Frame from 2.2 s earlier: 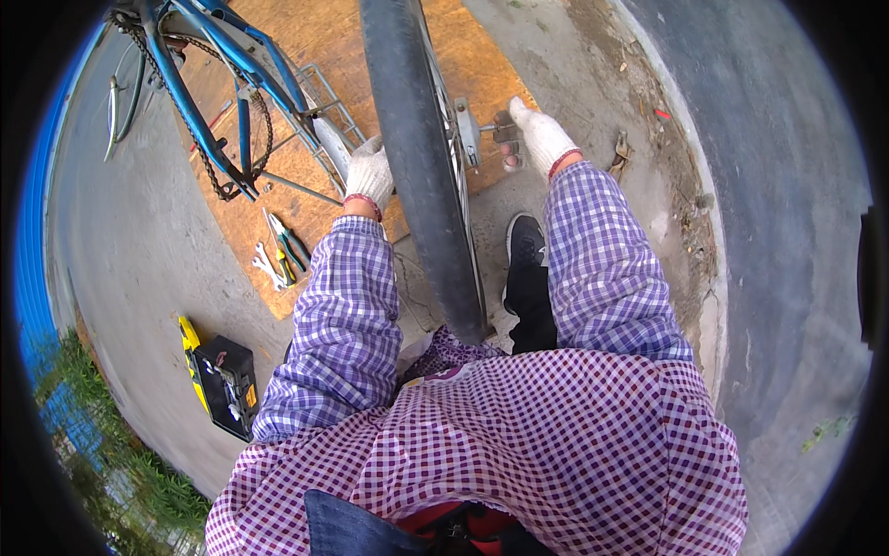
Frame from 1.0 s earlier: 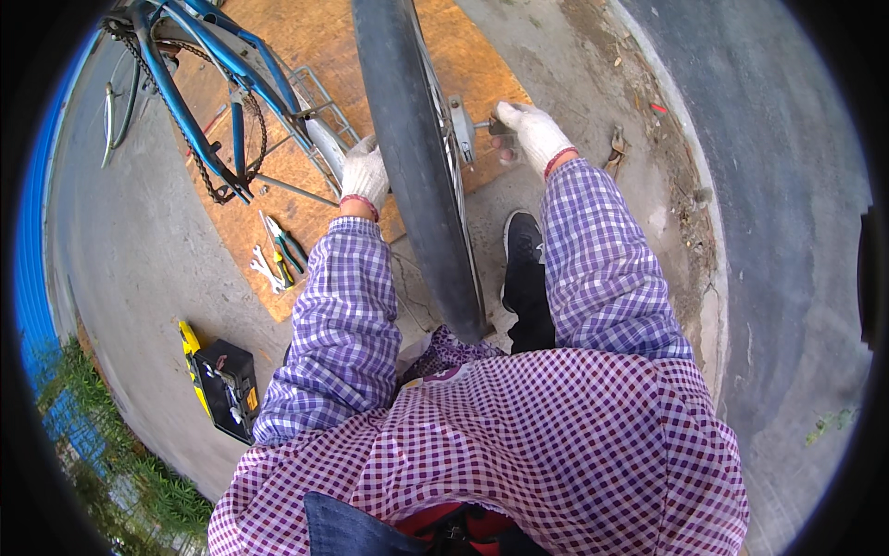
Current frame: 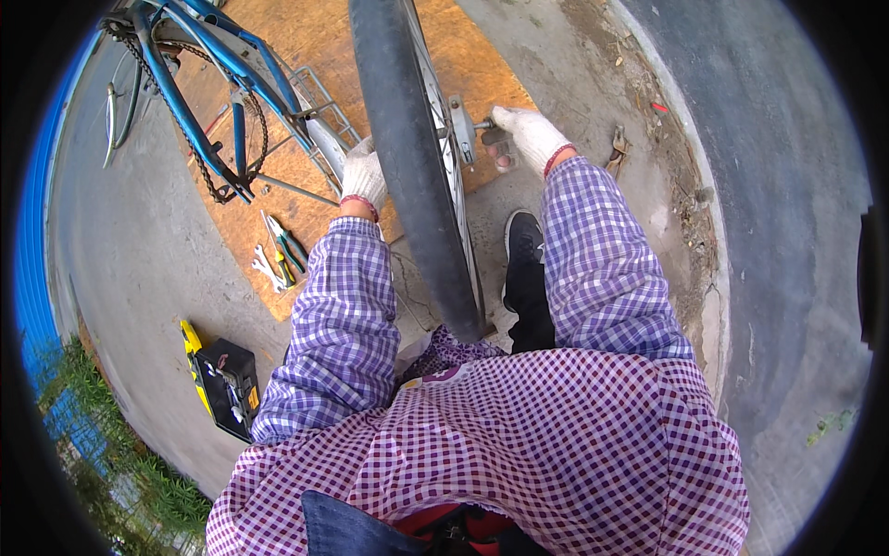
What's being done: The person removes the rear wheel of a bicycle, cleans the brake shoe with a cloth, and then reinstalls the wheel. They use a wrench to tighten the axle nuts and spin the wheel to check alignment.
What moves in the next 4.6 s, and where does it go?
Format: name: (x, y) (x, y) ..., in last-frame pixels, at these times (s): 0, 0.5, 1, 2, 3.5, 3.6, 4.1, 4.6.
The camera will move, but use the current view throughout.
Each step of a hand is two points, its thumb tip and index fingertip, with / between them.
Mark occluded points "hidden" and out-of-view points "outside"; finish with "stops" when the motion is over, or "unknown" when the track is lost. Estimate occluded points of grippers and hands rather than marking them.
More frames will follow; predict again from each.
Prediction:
bicycle rear wheel with black tire: (418, 136) (421, 136) (426, 136) (423, 134) (439, 135) stops
right hand: (496, 106)/(487, 130) (497, 116)/(492, 119) (502, 100)/(494, 104) (498, 96)/(490, 100) (498, 115)/(501, 133) (501, 121)/(504, 135) (501, 106)/(501, 126) (500, 113)/(502, 135)

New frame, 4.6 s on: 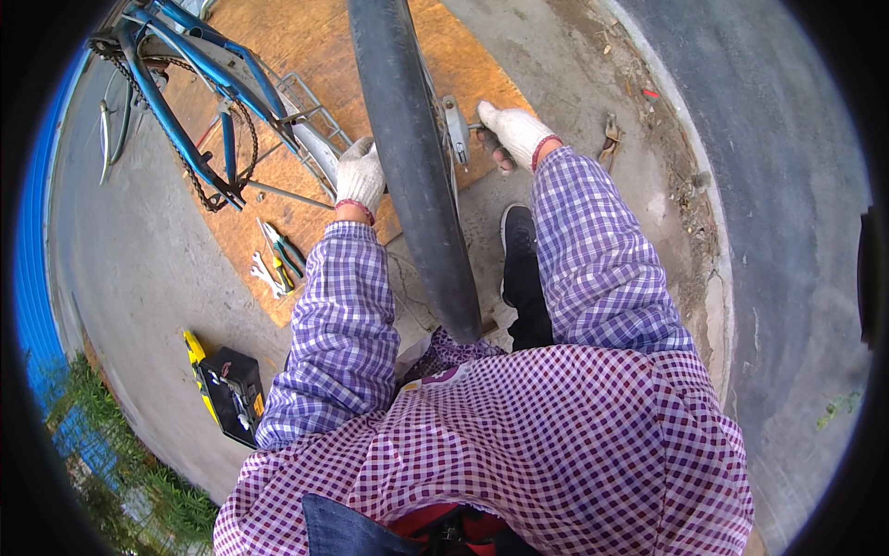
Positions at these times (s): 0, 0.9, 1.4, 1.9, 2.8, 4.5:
bicycle rear wheel with black tire: (414, 139) (412, 146) (417, 150) (369, 152) (315, 199) (354, 198)
left hand: (380, 138)/(383, 145) (375, 142)/(377, 149) (373, 147)/(378, 156) (309, 166)/(315, 171) (255, 213)/(265, 211) (295, 208)/(304, 208)
right hand: (478, 116)/(483, 138) (473, 115)/(476, 141) (463, 114)/(462, 136) (401, 114)/(394, 144) (333, 165)/(338, 186) (365, 165)/(360, 180)

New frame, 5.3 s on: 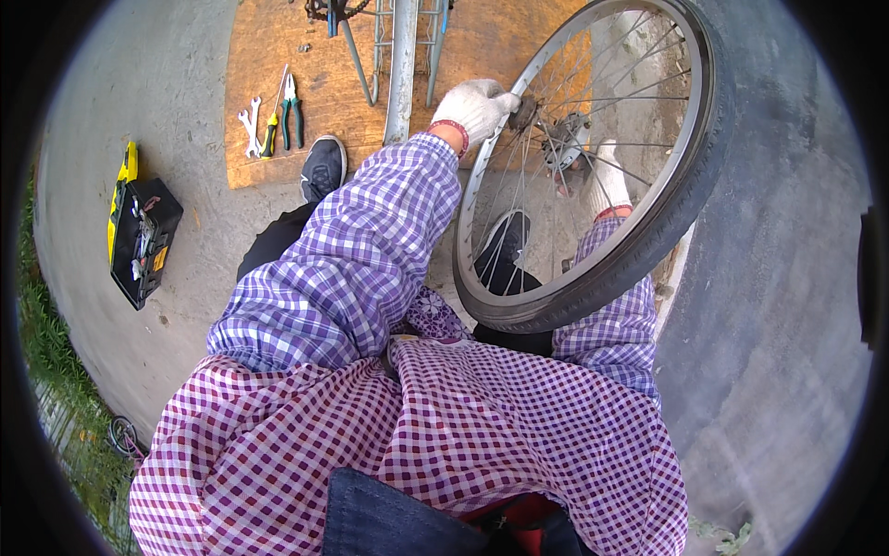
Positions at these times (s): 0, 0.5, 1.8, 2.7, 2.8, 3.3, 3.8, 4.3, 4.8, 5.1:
bicycle rear wheel with black tire: (569, 147) (575, 147) (568, 143) (581, 143) (584, 145) (587, 146) (582, 148) (583, 148) (587, 144) (640, 160)
left hand: (519, 100)/(500, 98) (519, 101)/(504, 102) (512, 95)/(497, 97) (527, 95)/(511, 98) (528, 96)/(511, 97) (529, 98)/(512, 100) (527, 99)/(512, 102) (528, 98)/(511, 96) (531, 94)/(516, 93) (597, 104)/(582, 111)
right hand: (611, 140)/(582, 140) (616, 139)/(586, 137) (612, 133)/(583, 135) (617, 134)/(591, 136) (618, 134)/(592, 137) (619, 136)/(593, 139) (618, 136)/(592, 139) (622, 134)/(596, 137) (619, 137)/(597, 136) (662, 150)/(645, 145)

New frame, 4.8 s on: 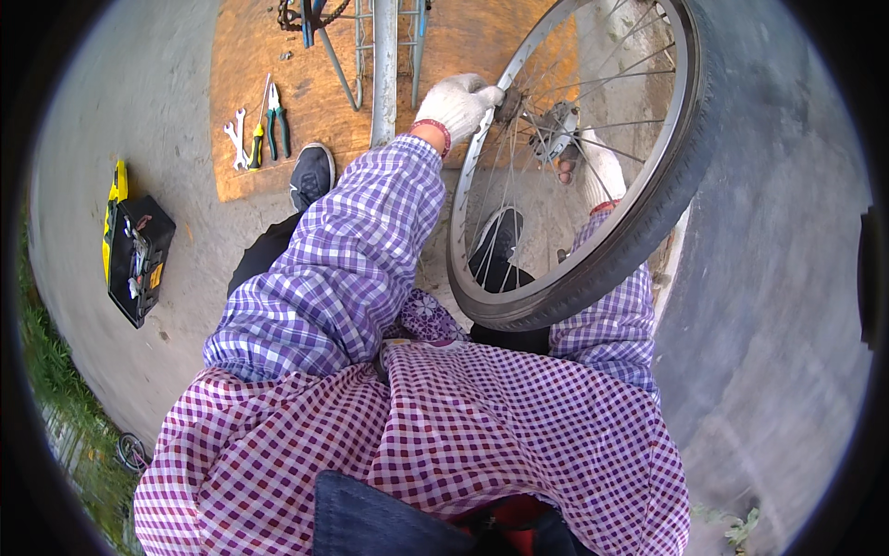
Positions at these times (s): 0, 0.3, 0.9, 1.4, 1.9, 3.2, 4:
bicycle rear wheel with black tire: (561, 138) (620, 149) (611, 143) (619, 154) stops
left hand: (497, 92)/(484, 93) (567, 95)/(553, 104) (593, 121)/(588, 130) (600, 132)/(599, 144) (602, 129)/(603, 139) stops
right hand: (595, 127)/(573, 127) (642, 136)/(624, 132) (673, 165)/(659, 163) (663, 178)/(656, 183) stops

